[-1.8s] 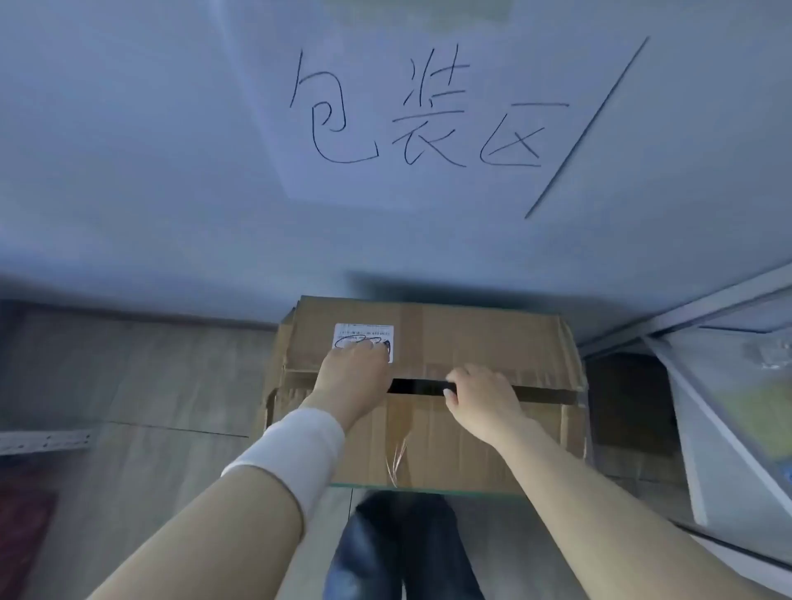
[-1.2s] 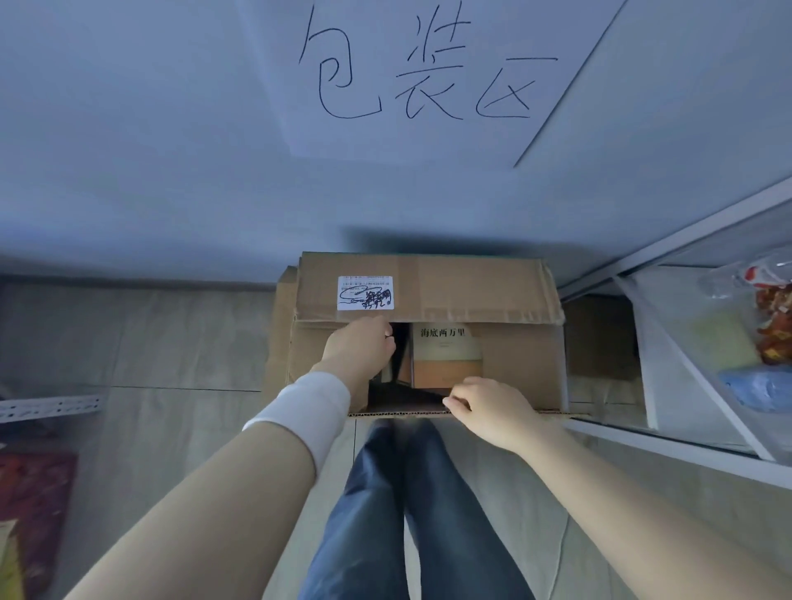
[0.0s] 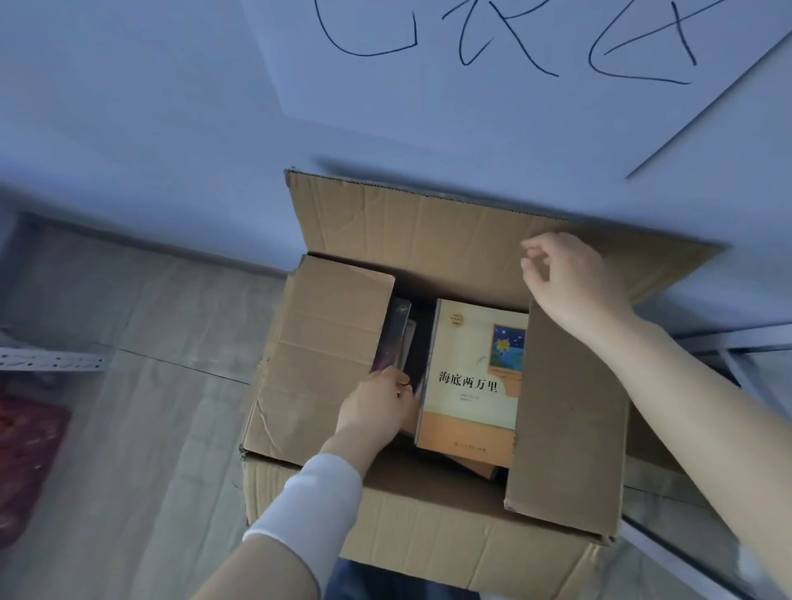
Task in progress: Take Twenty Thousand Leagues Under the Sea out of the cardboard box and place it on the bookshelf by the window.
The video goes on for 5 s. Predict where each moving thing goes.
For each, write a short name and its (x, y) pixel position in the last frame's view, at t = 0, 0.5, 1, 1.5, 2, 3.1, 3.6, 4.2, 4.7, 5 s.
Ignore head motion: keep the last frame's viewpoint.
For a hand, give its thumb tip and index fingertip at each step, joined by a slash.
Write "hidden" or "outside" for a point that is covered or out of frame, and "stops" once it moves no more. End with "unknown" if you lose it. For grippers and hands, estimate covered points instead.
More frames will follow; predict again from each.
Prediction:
cardboard box: (439, 396) (434, 405) (418, 392) (438, 396) (464, 398) (438, 384) stops
Twenty Thousand Leagues Under the Sea book stack: (474, 381) (474, 381) (474, 381) (474, 381) (474, 381) (489, 391) (435, 589) hidden hidden hidden
left hand: (402, 384)/(406, 377) (364, 368)/(362, 358) (280, 339)/(275, 326) (429, 379)/(417, 365) (473, 395)/(457, 371) (463, 347)/(451, 338) (335, 594)/(328, 579) unknown
right hand: (526, 255)/(523, 241) (500, 304)/(498, 289) (453, 388)/(455, 376) (522, 415)/(521, 390) (641, 450)/(639, 422) (526, 442)/(526, 436) outside unknown

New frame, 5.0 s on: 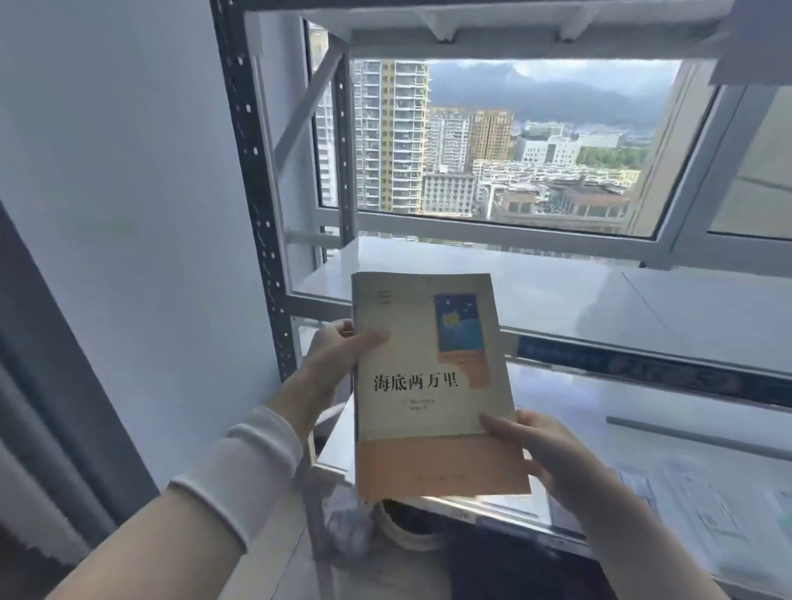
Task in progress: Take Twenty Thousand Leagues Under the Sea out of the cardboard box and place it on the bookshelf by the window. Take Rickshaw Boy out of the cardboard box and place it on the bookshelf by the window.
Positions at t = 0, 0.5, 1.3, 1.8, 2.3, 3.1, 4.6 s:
Twenty Thousand Leagues Under the Sea book stack: (436, 384) (375, 218) (369, 234) (368, 254) (373, 258) stops
left hand: (386, 333)/(378, 332) (348, 203)/(342, 186) (362, 219)/(358, 227) (364, 246)/(353, 252) (403, 243)/(398, 234) outside unknown
right hand: (475, 421)/(470, 426) (405, 267)/(416, 255) (393, 254)/(398, 267) (390, 276)/(398, 284) (439, 267)/(458, 283) unknown

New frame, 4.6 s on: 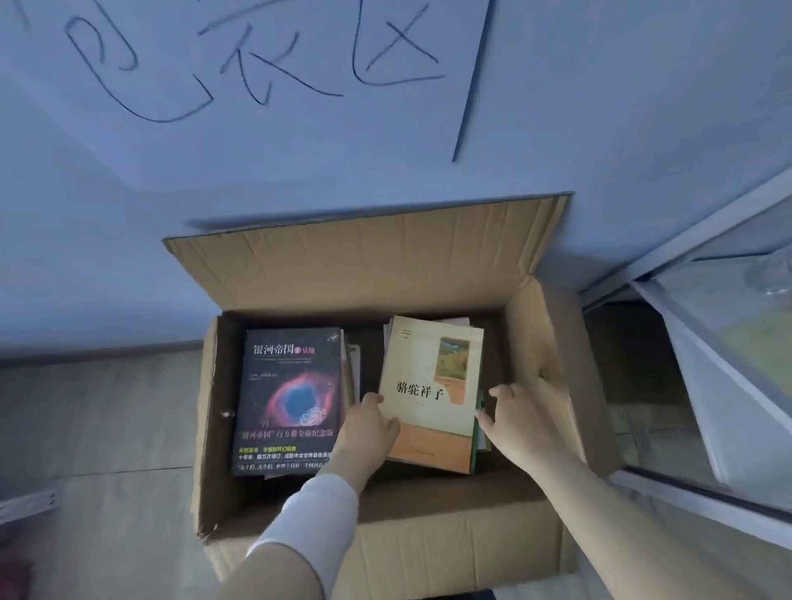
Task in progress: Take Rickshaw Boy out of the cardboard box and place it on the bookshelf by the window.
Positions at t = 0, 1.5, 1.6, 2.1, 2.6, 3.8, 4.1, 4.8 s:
Rickshaw Boy book stack: (429, 393) (446, 407) (440, 429) outside hidden hidden hidden hidden
left hand: (393, 418)/(379, 395) (392, 419)/(380, 411) (376, 456)/(366, 442) unknown
right hand: (476, 403)/(490, 385) (492, 381)/(486, 375) (495, 402)/(484, 398) outside unknown

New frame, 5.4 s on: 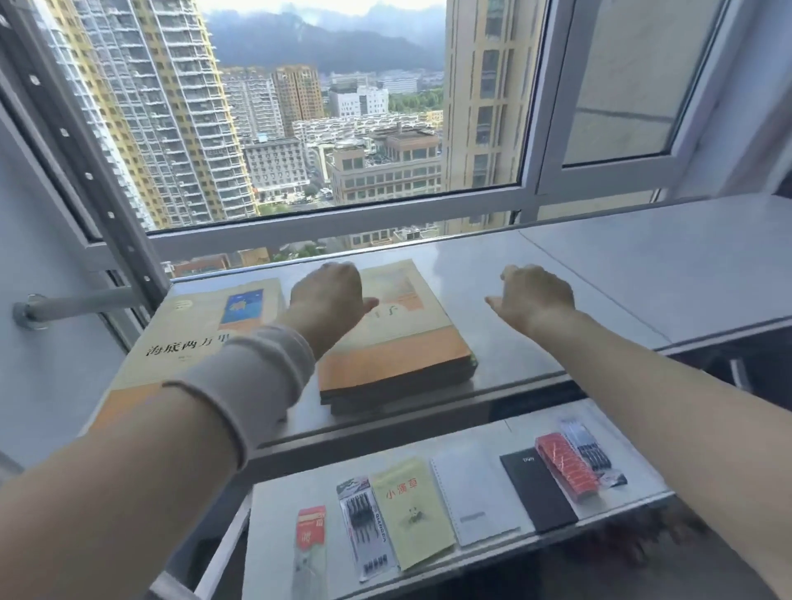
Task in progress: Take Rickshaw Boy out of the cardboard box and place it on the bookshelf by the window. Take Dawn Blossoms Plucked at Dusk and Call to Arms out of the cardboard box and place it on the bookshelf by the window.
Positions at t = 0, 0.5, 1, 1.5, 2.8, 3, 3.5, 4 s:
left hand: (375, 297)/(344, 292) outside unknown
right hand: (488, 290)/(508, 282) outside unknown

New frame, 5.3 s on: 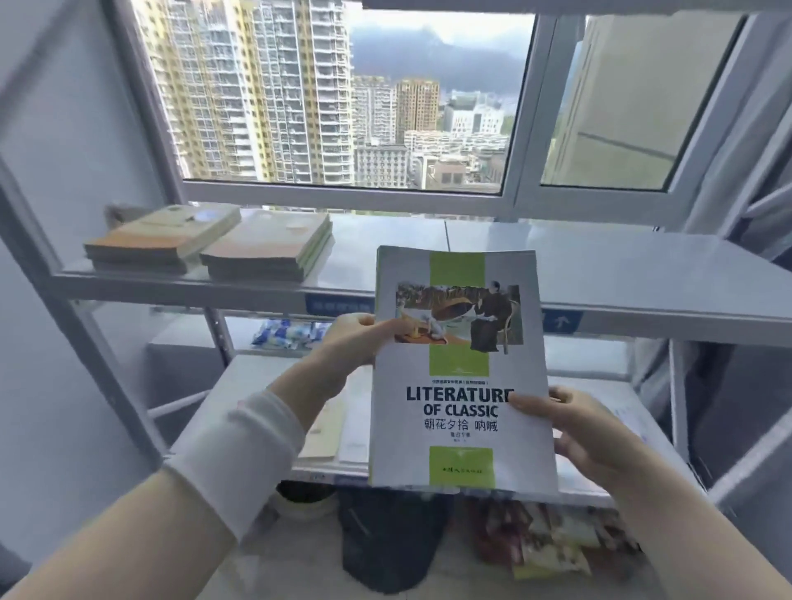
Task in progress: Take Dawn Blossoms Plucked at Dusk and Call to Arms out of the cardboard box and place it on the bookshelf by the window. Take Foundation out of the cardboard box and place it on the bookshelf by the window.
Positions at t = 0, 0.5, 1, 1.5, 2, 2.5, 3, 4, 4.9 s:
white and green Literature of Classic book stack: (462, 369) (390, 198) (390, 202) (384, 232) (385, 242) stops
left hand: (416, 323)/(407, 336) (352, 193)/(345, 171) (350, 201)/(353, 184) (356, 221)/(354, 229) (362, 229)/(353, 242) (475, 221)/(481, 203) outside unknown
right hand: (500, 405)/(498, 392) (412, 239)/(428, 217) (405, 241)/(425, 234) (402, 227)/(406, 243) (408, 245)/(423, 258) (546, 248)/(575, 242) outside unknown

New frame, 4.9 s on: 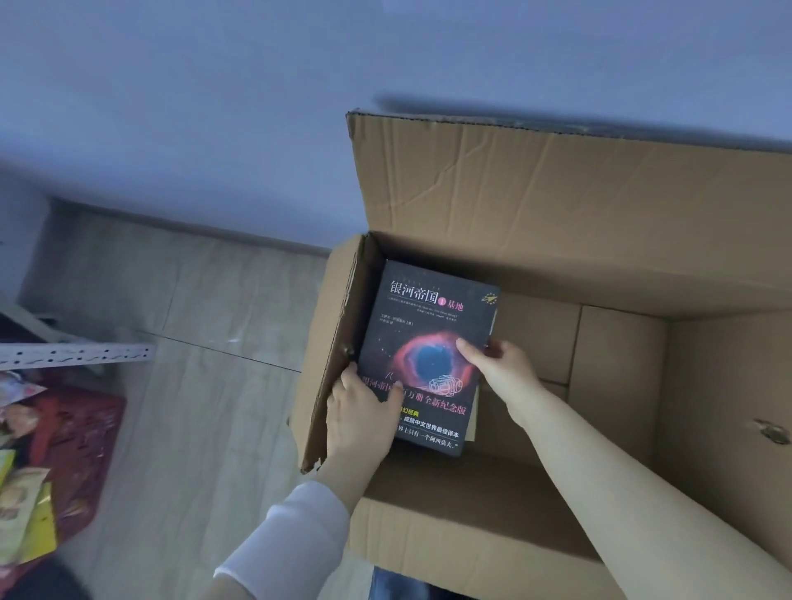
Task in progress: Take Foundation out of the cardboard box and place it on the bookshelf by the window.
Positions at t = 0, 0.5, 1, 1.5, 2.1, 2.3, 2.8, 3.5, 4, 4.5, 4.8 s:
dark Foundation book stack: (427, 356) (429, 358) (446, 358) (491, 407) hidden hidden hidden hidden hidden hidden hidden
left hand: (394, 381)/(348, 359) (403, 380)/(375, 367) (418, 395)/(405, 391) (432, 456)/(428, 440) unknown
right hand: (454, 341)/(466, 341) (458, 342)/(466, 340) (479, 339)/(479, 343) (542, 372)/(541, 379) unknown

